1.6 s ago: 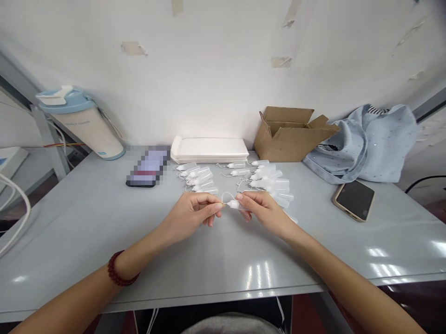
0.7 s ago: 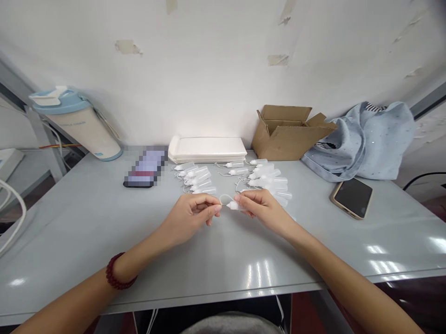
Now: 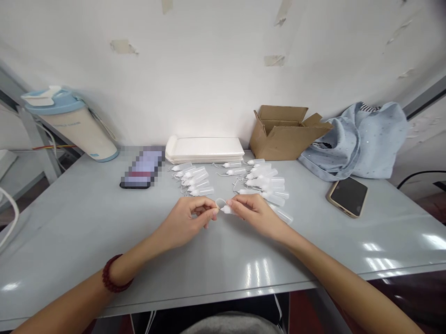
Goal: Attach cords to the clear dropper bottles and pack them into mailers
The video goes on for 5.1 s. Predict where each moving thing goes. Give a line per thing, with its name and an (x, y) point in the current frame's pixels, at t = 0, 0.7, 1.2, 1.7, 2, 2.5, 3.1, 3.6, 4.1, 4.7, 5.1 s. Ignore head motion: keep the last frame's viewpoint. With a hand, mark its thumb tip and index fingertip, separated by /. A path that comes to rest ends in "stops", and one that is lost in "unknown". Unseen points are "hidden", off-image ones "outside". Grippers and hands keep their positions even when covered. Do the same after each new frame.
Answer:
clear dropper bottle with white cap: (233, 210) (231, 213) (231, 210) (232, 211) (230, 212) (204, 192) stops
clear dropper bottle with white cap: (248, 191) (248, 191) (248, 191) (248, 191) (248, 191) (248, 191) (250, 192) (248, 194) (241, 198) (237, 203) (235, 209)
left hand: (218, 210)/(218, 217) (218, 212)/(216, 222) (217, 206)/(215, 218) (219, 210)/(215, 221) (219, 213)/(216, 223) (196, 189)/(196, 194) (186, 190)/(187, 194) (189, 188)/(193, 186) (209, 207)/(213, 205) (214, 210)/(217, 215) (219, 206)/(218, 217)
right hand: (229, 200)/(243, 216) (227, 203)/(244, 219) (228, 199)/(245, 216) (228, 201)/(244, 216) (226, 203)/(243, 217) (239, 188)/(238, 185) (242, 192)/(239, 189) (251, 198)/(241, 191) (238, 201)/(233, 196) (235, 200)/(228, 202) (233, 203)/(224, 204)

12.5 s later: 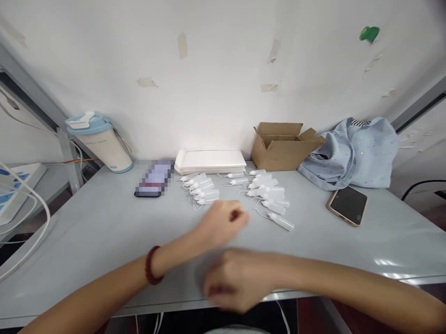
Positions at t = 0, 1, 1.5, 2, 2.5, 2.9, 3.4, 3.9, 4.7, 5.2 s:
clear dropper bottle with white cap: (239, 181) (249, 188) (244, 203) (241, 208) (240, 211) (239, 214) (238, 217) (237, 219) (237, 219) (237, 215)
left hand: (250, 217)/(240, 230) (222, 214)/(218, 223) (221, 210)/(223, 212) (223, 210)/(224, 218) (225, 212)/(223, 225) (227, 214)/(223, 227) (227, 217)/(224, 229) (228, 219)/(224, 233) (227, 220)/(223, 232) (224, 214)/(221, 225)

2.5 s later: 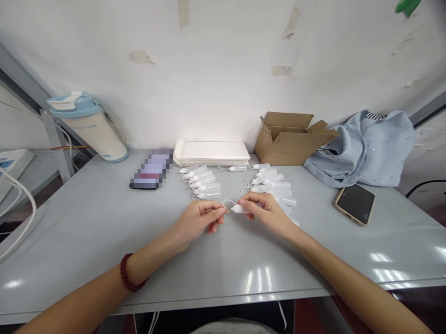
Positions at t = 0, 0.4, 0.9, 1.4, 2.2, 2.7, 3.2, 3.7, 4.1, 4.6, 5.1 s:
clear dropper bottle with white cap: (243, 209) (242, 212) (241, 214) (240, 217) (240, 217) (241, 213) (190, 162) (192, 168) stops
clear dropper bottle with white cap: (291, 220) (291, 220) (291, 220) (291, 220) (291, 220) (291, 220) hidden hidden hidden (286, 219) (253, 217)
left hand: (227, 209)/(224, 222) (228, 210)/(224, 224) (228, 213)/(225, 226) (230, 216)/(225, 231) (229, 217)/(224, 230) (226, 211)/(222, 223) (179, 166)/(179, 170) (182, 170)/(181, 178) (182, 172)/(183, 168) (220, 208)/(226, 205) (224, 206)/(228, 204)
right hand: (240, 201)/(243, 214) (242, 205)/(240, 215) (240, 208)/(238, 217) (238, 210)/(237, 220) (239, 210)/(239, 222) (239, 205)/(237, 213) (253, 189)/(250, 190) (255, 190)/(254, 194) (266, 202)/(271, 211) (290, 217)/(293, 218) (252, 223)/(258, 223)

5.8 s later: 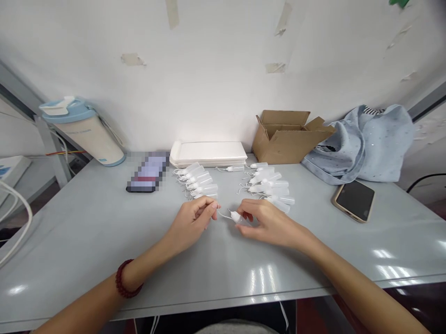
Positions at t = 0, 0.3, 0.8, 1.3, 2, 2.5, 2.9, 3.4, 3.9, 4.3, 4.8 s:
clear dropper bottle with white cap: (243, 219) (242, 216) (241, 216) (242, 217) (241, 221) (240, 222) (238, 218) (237, 221) (235, 220) (217, 210) (208, 203)
left hand: (218, 204)/(218, 215) (219, 204)/(218, 218) (220, 206)/(218, 222) (221, 208)/(219, 223) (223, 215)/(221, 230) (224, 218)/(220, 232) (220, 211)/(219, 226) (222, 219)/(219, 230) (221, 219)/(218, 230) (205, 211)/(198, 223) (196, 206)/(182, 218)
right hand: (240, 225)/(243, 224) (239, 221)/(240, 222) (238, 222)/(238, 223) (238, 221)/(242, 227) (236, 226)/(247, 233) (234, 228)/(240, 233) (236, 224)/(236, 224) (233, 226)/(230, 224) (230, 226)/(227, 223) (237, 212)/(231, 200) (262, 188)/(254, 185)

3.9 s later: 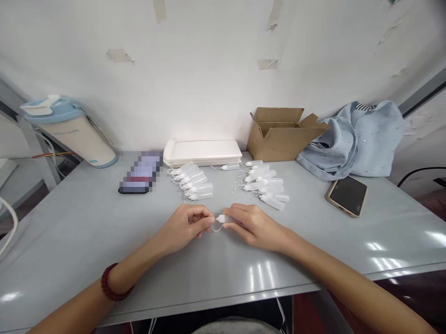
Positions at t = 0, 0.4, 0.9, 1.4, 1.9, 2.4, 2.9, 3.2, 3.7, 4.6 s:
clear dropper bottle with white cap: (230, 219) (211, 210) (202, 203) (202, 204) hidden hidden hidden hidden hidden hidden
clear dropper bottle with white cap: (255, 186) (255, 186) (255, 186) (255, 188) (237, 196) (236, 201) (233, 205) (233, 205) (233, 207) (229, 212)
left hand: (215, 219)/(213, 229) (199, 211)/(192, 223) (190, 206)/(176, 218) (183, 192)/(172, 211) (210, 203)/(213, 206) (214, 211)/(213, 219) (214, 208)/(211, 220) (214, 208)/(211, 218) (214, 211)/(211, 220) (214, 213)/(209, 224)
right hand: (225, 225)/(222, 222) (231, 211)/(226, 199) (257, 186)/(249, 183) (257, 190)/(251, 187) (241, 199)/(233, 193) (238, 205)/(230, 199) (235, 209)/(227, 203) (236, 209)/(228, 203) (237, 210)/(228, 205) (235, 214)/(224, 211)

